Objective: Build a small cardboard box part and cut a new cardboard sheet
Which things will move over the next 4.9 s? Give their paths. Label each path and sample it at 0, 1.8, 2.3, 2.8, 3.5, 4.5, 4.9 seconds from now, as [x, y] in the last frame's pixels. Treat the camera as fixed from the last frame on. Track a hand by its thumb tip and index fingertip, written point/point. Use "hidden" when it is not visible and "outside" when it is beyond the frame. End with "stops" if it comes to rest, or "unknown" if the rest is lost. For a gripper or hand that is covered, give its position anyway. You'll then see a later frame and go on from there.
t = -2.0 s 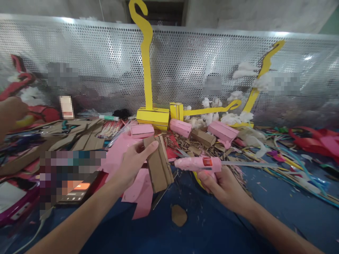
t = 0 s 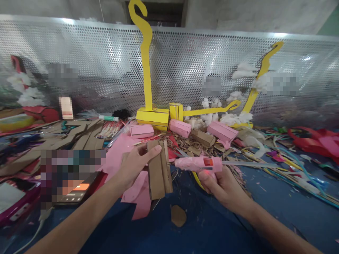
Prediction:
small brown cardboard box: [159, 169] [150, 155] [151, 156] [158, 163] [170, 169] [172, 171] [173, 172]
pink hot glue gun: [204, 164] [291, 167] [289, 171] [285, 176] stops
left hand: [160, 147]/[160, 147] [147, 136]/[152, 136] [147, 139]/[149, 139] [156, 144]/[156, 143] [175, 171]/[173, 151] [176, 179]/[177, 158] [176, 180]/[178, 160]
right hand: [198, 172]/[207, 192] [285, 167]/[275, 178] unknown

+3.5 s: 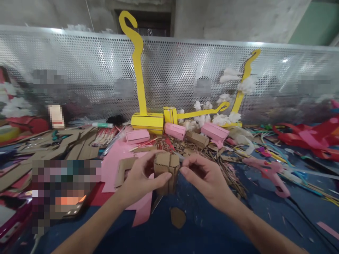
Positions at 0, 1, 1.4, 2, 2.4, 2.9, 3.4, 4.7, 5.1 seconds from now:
left hand: [172, 174]/[169, 155] [173, 181]/[173, 161] [173, 182]/[174, 163] [173, 182]/[172, 161] [173, 181]/[172, 163] [172, 182]/[172, 162] [172, 181]/[172, 162] [173, 175]/[171, 157] [168, 177]/[167, 157]
right hand: [182, 169]/[183, 171] [180, 180]/[186, 185] [179, 181]/[185, 185] [180, 178]/[185, 184] [180, 179]/[186, 185] [179, 179]/[185, 185] [179, 180]/[185, 185] [179, 171]/[181, 175] [172, 181]/[174, 184]

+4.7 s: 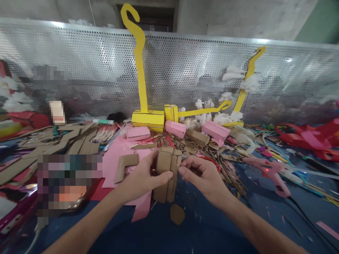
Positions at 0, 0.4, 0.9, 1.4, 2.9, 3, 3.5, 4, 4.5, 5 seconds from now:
small brown cardboard box: [167, 174] [164, 173] [166, 173] [164, 168] [155, 155] [154, 154] [148, 152] [147, 150] [160, 158] [153, 153]
left hand: [173, 172]/[171, 154] [168, 174]/[167, 154] [169, 174]/[167, 155] [169, 166]/[165, 152] [156, 148]/[158, 147] [153, 147]/[156, 145] [144, 142]/[148, 140] [143, 141]/[146, 141] [159, 150]/[163, 150] [150, 144]/[152, 143]
right hand: [179, 168]/[181, 172] [172, 178]/[174, 181] [173, 177]/[177, 183] [173, 176]/[175, 182] [177, 170]/[180, 176] [180, 165]/[182, 173] [206, 142]/[205, 147] [199, 161]/[192, 165] [172, 179]/[178, 185] [200, 168]/[196, 156]

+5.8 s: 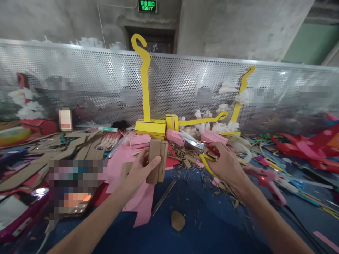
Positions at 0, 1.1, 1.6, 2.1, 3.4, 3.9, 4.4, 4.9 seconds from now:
small brown cardboard box: [157, 162] hidden hidden [161, 174] hidden [164, 186] [156, 189] [150, 206]
scissors with red and yellow handles: [203, 150] [194, 170] [192, 171] [191, 171] [189, 177] [187, 179] [190, 176] [185, 192]
right hand: [202, 156]/[207, 147] [193, 184]/[193, 166] [191, 184]/[197, 176] [189, 184]/[198, 178] [186, 193]/[190, 179] [182, 195]/[193, 188] [185, 191]/[191, 178] [185, 217]/[188, 194]

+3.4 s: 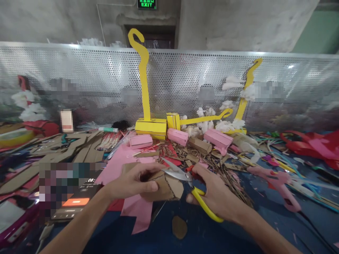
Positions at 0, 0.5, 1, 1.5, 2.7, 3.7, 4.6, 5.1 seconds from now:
small brown cardboard box: hidden [163, 191] [155, 194] [149, 213] [149, 226] [159, 208] [176, 164] [167, 160]
scissors with red and yellow handles: [191, 180] [189, 182] [192, 179] [187, 197] [184, 207] [184, 178] [205, 156] [194, 163]
right hand: [188, 197]/[192, 182] [184, 198]/[195, 191] [187, 195]/[193, 180] [187, 224]/[191, 199] [183, 244]/[184, 205] [189, 211]/[181, 194] [201, 162]/[202, 168] [188, 172]/[187, 175]

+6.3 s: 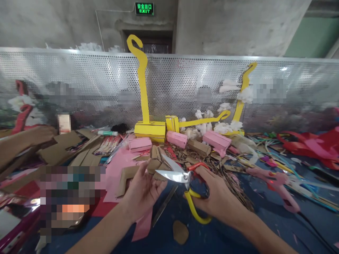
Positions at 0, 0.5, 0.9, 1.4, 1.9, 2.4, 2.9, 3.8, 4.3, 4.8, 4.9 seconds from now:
small brown cardboard box: [158, 163] [158, 163] [157, 163] [158, 161] [160, 164] [156, 159] [155, 158] [156, 159] [154, 156] [156, 161] [157, 161]
left hand: [153, 162]/[158, 163] [154, 162]/[159, 162] [152, 161]/[159, 162] [153, 161]/[158, 164] [154, 160]/[160, 163] [148, 160]/[152, 162] [152, 163]/[152, 166] [155, 166]/[159, 162] [149, 160]/[155, 160] [151, 159]/[158, 160] [151, 159]/[158, 161]
right hand: [191, 193]/[192, 180] [194, 191]/[199, 187] [195, 186]/[198, 182] [189, 189]/[192, 177] [198, 188]/[204, 187] [187, 190]/[192, 180] [181, 199]/[188, 194] unknown

